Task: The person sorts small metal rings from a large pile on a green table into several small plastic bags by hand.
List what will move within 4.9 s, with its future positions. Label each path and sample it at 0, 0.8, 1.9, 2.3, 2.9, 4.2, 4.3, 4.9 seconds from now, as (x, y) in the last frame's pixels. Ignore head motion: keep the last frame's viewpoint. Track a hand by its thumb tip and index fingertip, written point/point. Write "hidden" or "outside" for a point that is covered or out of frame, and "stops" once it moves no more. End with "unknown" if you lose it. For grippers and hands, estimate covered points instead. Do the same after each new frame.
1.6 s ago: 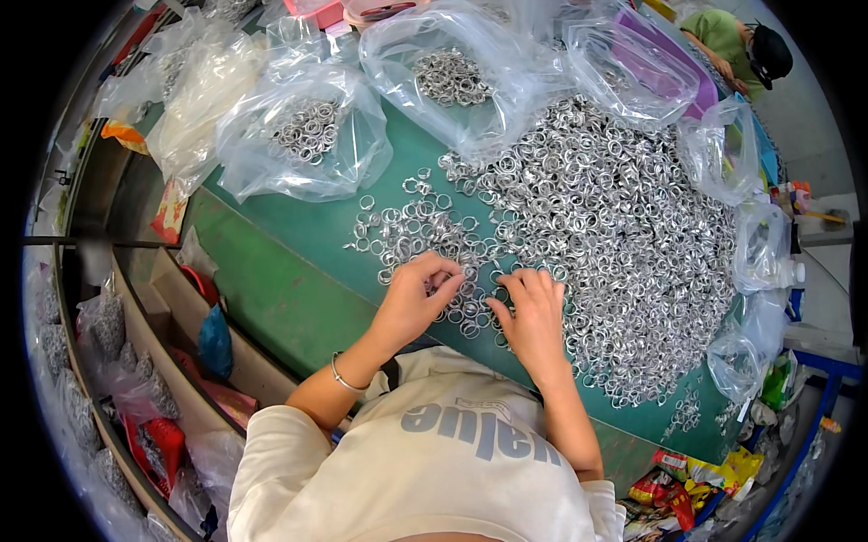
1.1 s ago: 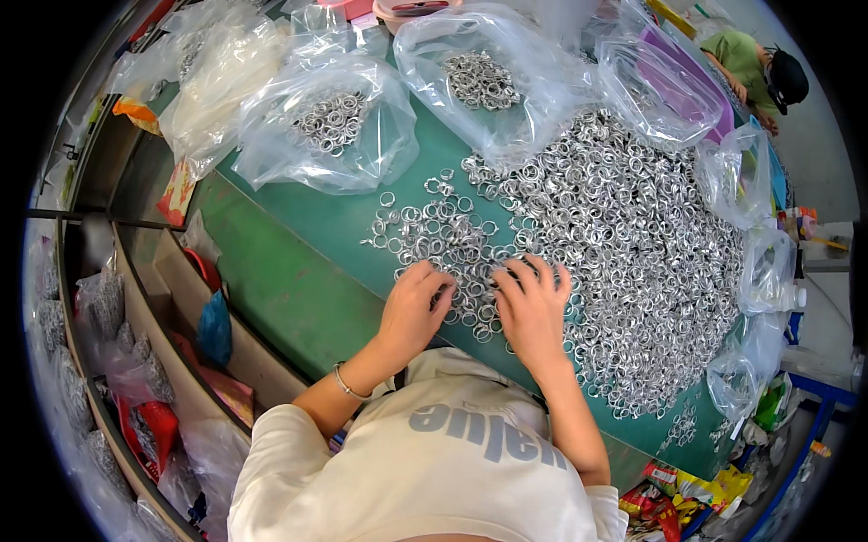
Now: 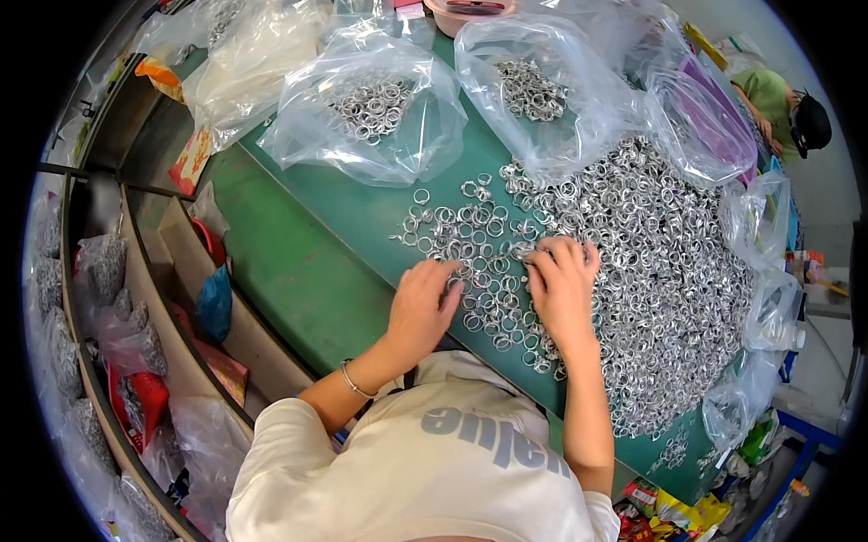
small bunch of silver rings: hidden hidden hidden hidden hidden (376, 253) (384, 260) (405, 285)
left hand: (460, 288)/(460, 266) (442, 279)/(439, 250) (435, 238)/(434, 224) (420, 251)/(421, 239) (428, 250)/(431, 236) (398, 243)/(400, 237) (407, 251)/(403, 239) (434, 280)/(429, 271)
right hand: (532, 271)/(530, 257) (501, 257)/(501, 243) (526, 261)/(528, 248) (511, 264)/(515, 255) (490, 248)/(491, 245) (461, 262)/(466, 242) (476, 255)/(483, 243) (499, 282)/(506, 260)

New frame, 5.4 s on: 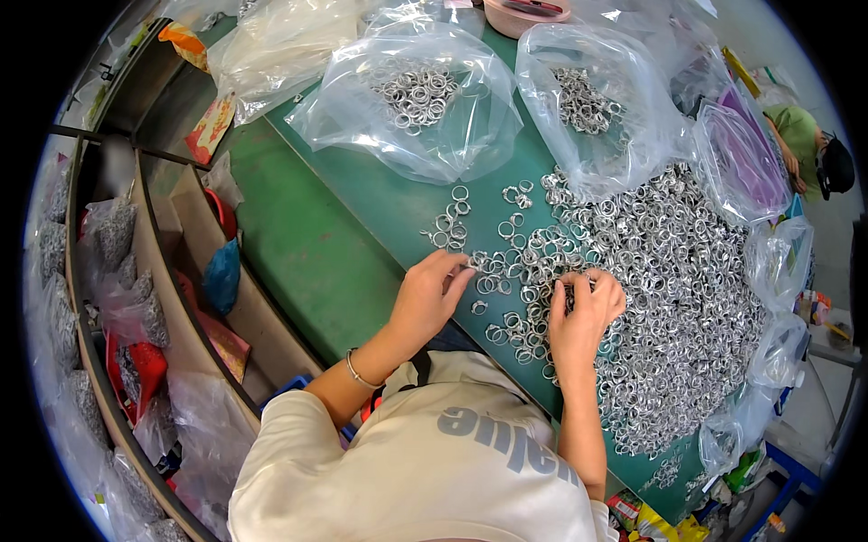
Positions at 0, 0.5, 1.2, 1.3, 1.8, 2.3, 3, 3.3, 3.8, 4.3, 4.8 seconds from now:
small bunch of silver rings: (435, 284) (439, 283) (466, 317) (468, 320) (575, 338) (592, 352) (530, 357) (506, 353) hidden hidden hidden
silver metal ring: hidden hidden (501, 309) (500, 310) (606, 341) hidden hidden hidden hidden hidden hidden
left hand: (470, 276)/(467, 263) (467, 278)/(475, 261) (487, 320)/(490, 299) (494, 322)/(496, 301) (588, 348)/(606, 334) (604, 362)/(618, 355) (537, 324)/(560, 337) (520, 333)/(542, 333) (538, 356)/(546, 346) (550, 355)/(563, 344) (565, 350)/(572, 344)
right hand: (557, 287)/(564, 280) (527, 304)/(533, 287) (509, 320)/(516, 312) (507, 320)/(514, 314) (601, 345)/(607, 344) (722, 432)/(719, 438) (613, 381)/(600, 369) (604, 377)/(608, 365) (596, 368)/(603, 360) (591, 360)/(598, 362) (616, 364)/(625, 356)

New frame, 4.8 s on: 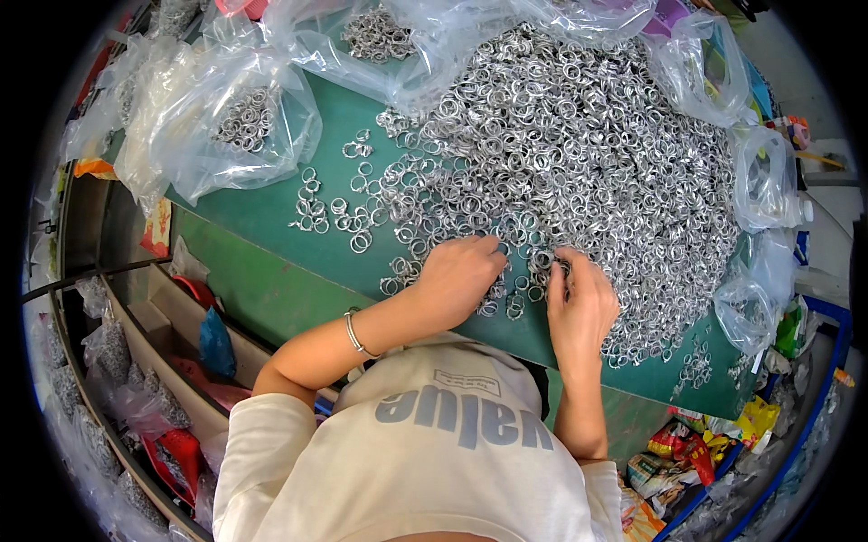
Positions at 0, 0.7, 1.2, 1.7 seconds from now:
left hand: (491, 275)/(496, 266) (415, 251)/(400, 280) (408, 245)/(402, 282) (430, 255)/(445, 248)
right hand: (555, 267)/(562, 255) (523, 277)/(528, 266) (515, 241)/(514, 228) (509, 264)/(505, 255)

